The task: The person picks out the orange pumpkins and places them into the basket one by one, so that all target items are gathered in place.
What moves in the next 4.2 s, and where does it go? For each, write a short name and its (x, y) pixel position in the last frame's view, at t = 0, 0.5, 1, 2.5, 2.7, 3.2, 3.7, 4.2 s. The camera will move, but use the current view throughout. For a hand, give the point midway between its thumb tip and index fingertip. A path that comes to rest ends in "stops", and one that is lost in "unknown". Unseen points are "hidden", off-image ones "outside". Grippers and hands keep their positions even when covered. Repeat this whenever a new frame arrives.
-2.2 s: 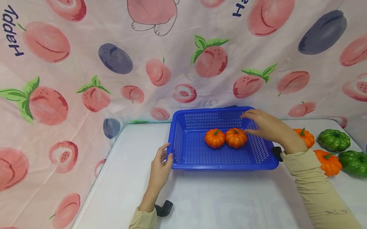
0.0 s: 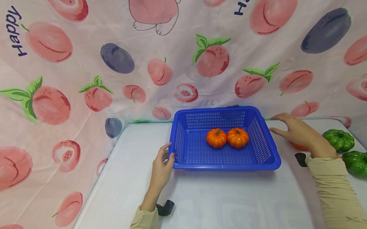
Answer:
small orange pumpkin: (299, 146) (299, 146) (299, 146) (299, 146) (299, 146) (301, 138) stops
right hand: (271, 125) (277, 127) (284, 130) (295, 132) (297, 133) stops

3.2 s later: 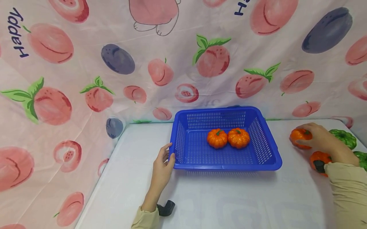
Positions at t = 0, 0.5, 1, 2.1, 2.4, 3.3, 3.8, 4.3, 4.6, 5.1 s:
small orange pumpkin: (302, 138) (302, 137) (301, 137) (295, 132) (294, 131) (288, 130) (281, 131) (272, 133) (268, 134) (262, 137)
right hand: (298, 136) (300, 136) (299, 136) (290, 133) (289, 132) (283, 133) (276, 135) (268, 137) (265, 138) (259, 142)

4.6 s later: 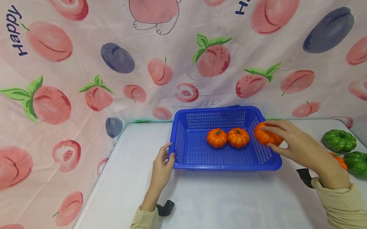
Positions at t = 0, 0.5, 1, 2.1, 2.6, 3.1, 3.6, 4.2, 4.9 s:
small orange pumpkin: (269, 134) (262, 137) (257, 140) (250, 149) (247, 149) stops
right hand: (265, 138) (259, 142) (254, 144) (246, 152) (243, 152) (241, 151) (240, 151) (241, 151) (249, 148)

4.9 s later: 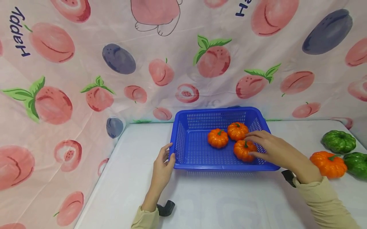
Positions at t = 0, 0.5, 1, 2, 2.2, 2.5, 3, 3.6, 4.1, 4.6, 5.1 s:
right hand: (249, 148) (256, 146) (272, 143) (291, 147) (294, 148) (301, 151) (308, 158) (313, 161) (319, 164) stops

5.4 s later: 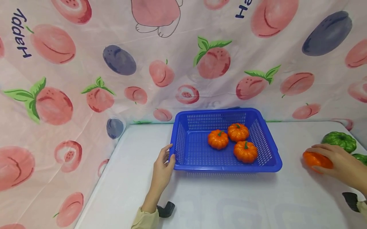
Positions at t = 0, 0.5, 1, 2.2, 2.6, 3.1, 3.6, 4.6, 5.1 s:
small orange pumpkin: (318, 160) (311, 155) (304, 149) (287, 139) (278, 137) (267, 136) (257, 137) (242, 142) (235, 144)
right hand: (313, 163) (303, 157) (296, 151) (280, 142) (271, 140) (260, 140) (252, 141) (237, 146) (231, 146)

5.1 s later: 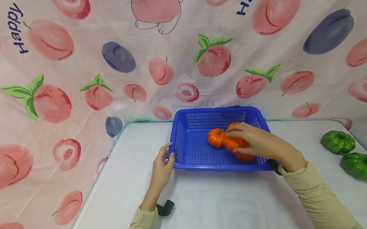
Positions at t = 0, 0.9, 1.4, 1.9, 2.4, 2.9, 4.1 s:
small orange pumpkin: (235, 142) (227, 145) (224, 146) (223, 147) (222, 145) (222, 146) (221, 149)
right hand: (231, 145) (222, 148) (219, 147) stops

